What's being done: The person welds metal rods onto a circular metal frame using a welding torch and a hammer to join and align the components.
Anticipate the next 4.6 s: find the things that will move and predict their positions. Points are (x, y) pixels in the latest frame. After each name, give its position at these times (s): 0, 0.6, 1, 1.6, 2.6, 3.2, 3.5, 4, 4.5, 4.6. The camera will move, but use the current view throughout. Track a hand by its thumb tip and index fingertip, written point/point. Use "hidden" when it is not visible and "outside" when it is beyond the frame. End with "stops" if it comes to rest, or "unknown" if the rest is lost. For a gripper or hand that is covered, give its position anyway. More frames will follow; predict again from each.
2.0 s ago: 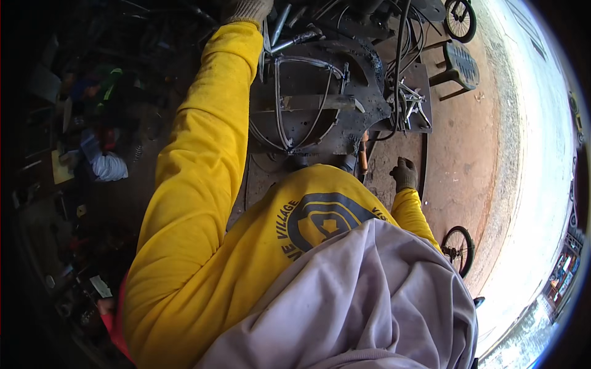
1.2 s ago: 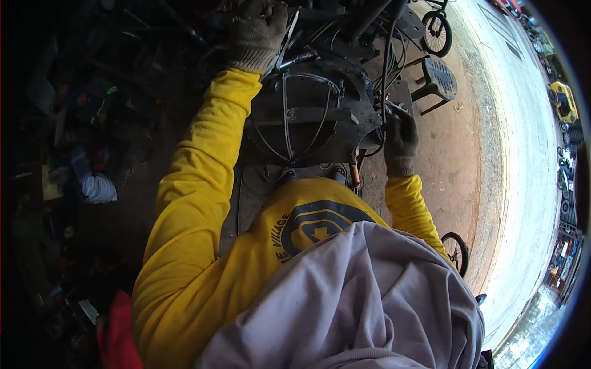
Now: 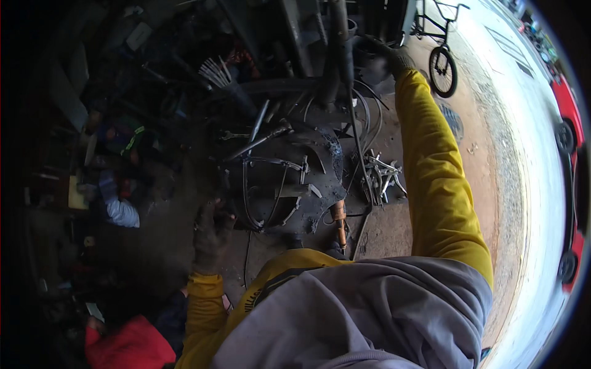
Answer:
large silver open-end wrench: (236, 136) (236, 136) (236, 136) (236, 136) (236, 136) (236, 136) (257, 133) (240, 133) (188, 137) (186, 143)
left hand: (233, 217)/(216, 200) (229, 277)/(220, 268) (215, 257)/(210, 249) (215, 181)/(210, 174) (224, 207)/(222, 199) (212, 150)/(211, 143) (241, 134)/(236, 129) (225, 136)/(229, 133) (158, 145)/(164, 137) (155, 151)/(161, 143)
right hand: (377, 43)/(383, 51) (359, 40)/(374, 35) (401, 34)/(406, 30) (375, 201)/(380, 188) (335, 210)/(342, 198) (283, 125)/(286, 115) (357, 191)/(362, 181) (343, 197)/(345, 186) (273, 182)/(281, 164) (258, 175)/(266, 156)

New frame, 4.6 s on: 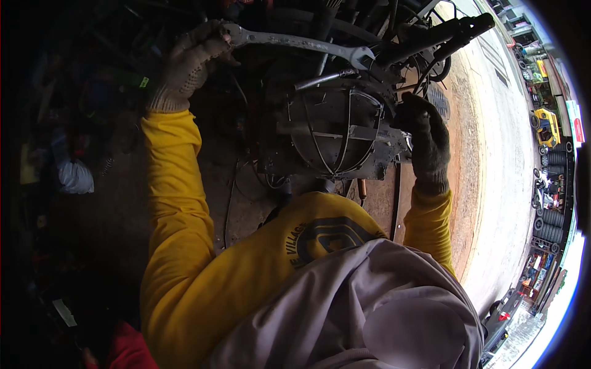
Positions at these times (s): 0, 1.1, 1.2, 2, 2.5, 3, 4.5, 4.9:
large silver open-end wrench: (297, 42) (392, 124) (390, 124) (358, 76) (344, 96) (356, 103) (325, 71) (358, 94)
left hand: (225, 39)/(236, 32) (366, 139)/(384, 132) (363, 140)/(384, 138) (343, 148)/(321, 125) (354, 143)/(313, 121) (355, 142)/(315, 120) (354, 135)/(317, 112) (352, 138)/(309, 115)
right hand: (419, 112)/(408, 95) (404, 121)/(402, 104) (403, 121)/(401, 108) (373, 75)/(374, 59) (361, 74)/(349, 69) (374, 94)/(364, 84) (318, 36)/(314, 45) (369, 69)/(363, 69)

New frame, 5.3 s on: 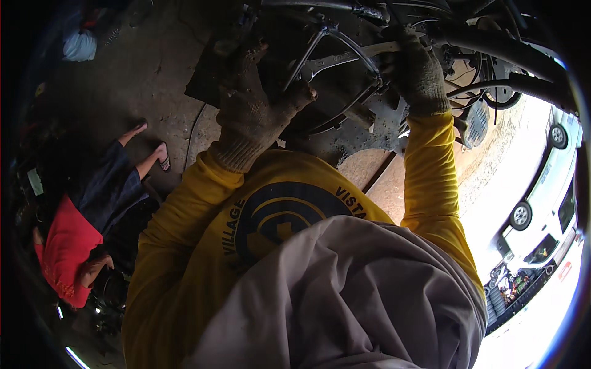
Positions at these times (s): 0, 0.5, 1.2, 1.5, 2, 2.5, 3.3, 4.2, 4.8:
large silver open-end wrench: (360, 54) (303, 8) (360, 49) (362, 42) (319, 11) (368, 45) (363, 57) (370, 26) (366, 54)
left hand: (315, 97)/(264, 43) (315, 99)/(276, 47) (309, 97)/(266, 49) (313, 95)/(270, 48) (309, 96)/(271, 50) (308, 95)/(268, 48) (316, 100)/(273, 47) (313, 98)/(274, 50) (309, 96)/(271, 43)
right hand: (387, 46)/(381, 30) outside (388, 46)/(391, 25) (388, 18)/(379, 22) outside (409, 36)/(405, 21) (385, 57)/(383, 34) outside (389, 56)/(390, 31)

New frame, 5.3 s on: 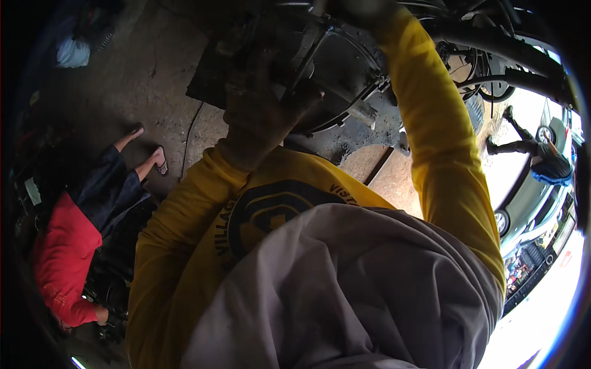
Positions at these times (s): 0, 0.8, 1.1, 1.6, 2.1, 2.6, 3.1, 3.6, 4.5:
large silver open-end wrench: (316, 18) (365, 41) (362, 40) (288, 17) (363, 39) (300, 13) (363, 23) (355, 39) (362, 37)
right hand: outside (412, 20)/(382, 29) (394, 16)/(368, 26) outside (384, 45)/(387, 18) outside (389, 23)/outside (371, 36)/(374, 15) (379, 44)/(386, 14)

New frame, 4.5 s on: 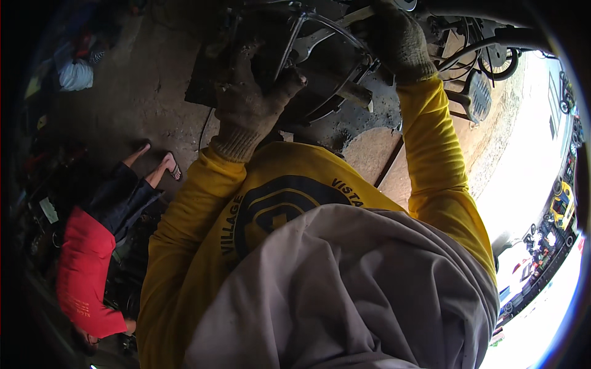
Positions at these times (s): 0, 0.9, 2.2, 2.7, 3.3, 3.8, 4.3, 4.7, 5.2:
large silver open-end wrench: (345, 21) outside (339, 29) (340, 28) (340, 28) (278, 8) (338, 18) (324, 15) outside
left hand: (306, 82)/(260, 44) (302, 83)/(259, 45) (309, 85)/(260, 44) (301, 82)/(264, 47) (302, 81)/(257, 40) (301, 79)/(260, 43) (301, 84)/(259, 45) (307, 83)/(259, 44) (286, 73)/(232, 28)
right hand: (363, 25)/outside outside (356, 25)/(349, 5) outside (359, 25)/(355, 6) outside (351, 20)/outside (331, 4)/outside outside

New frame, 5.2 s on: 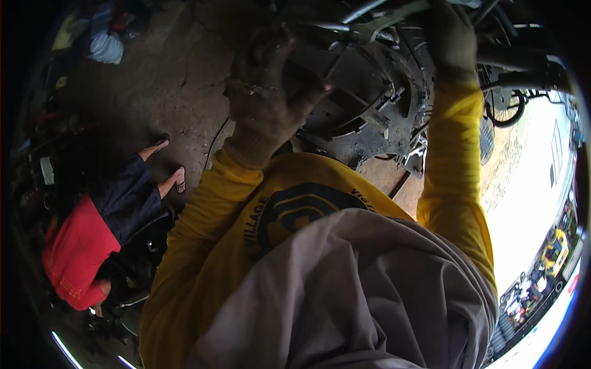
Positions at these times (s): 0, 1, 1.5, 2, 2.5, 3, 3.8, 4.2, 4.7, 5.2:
large silver open-end wrench: (406, 12) (253, 80) stops
left hand: (328, 88)/(296, 39) (260, 85)/(252, 74) (261, 101)/(255, 92) (254, 102)/(248, 91) (274, 111)/(275, 100) (315, 125)/(316, 101) (311, 125)/(310, 107) (312, 123)/(311, 106) (312, 123)/(311, 109) (313, 122)/(306, 109)
right hand: outside (339, 76)/(326, 54) (327, 89)/(318, 74) (331, 86)/(320, 71) (332, 95)/(319, 71) (334, 88)/(325, 73) (330, 92)/(317, 75) stops

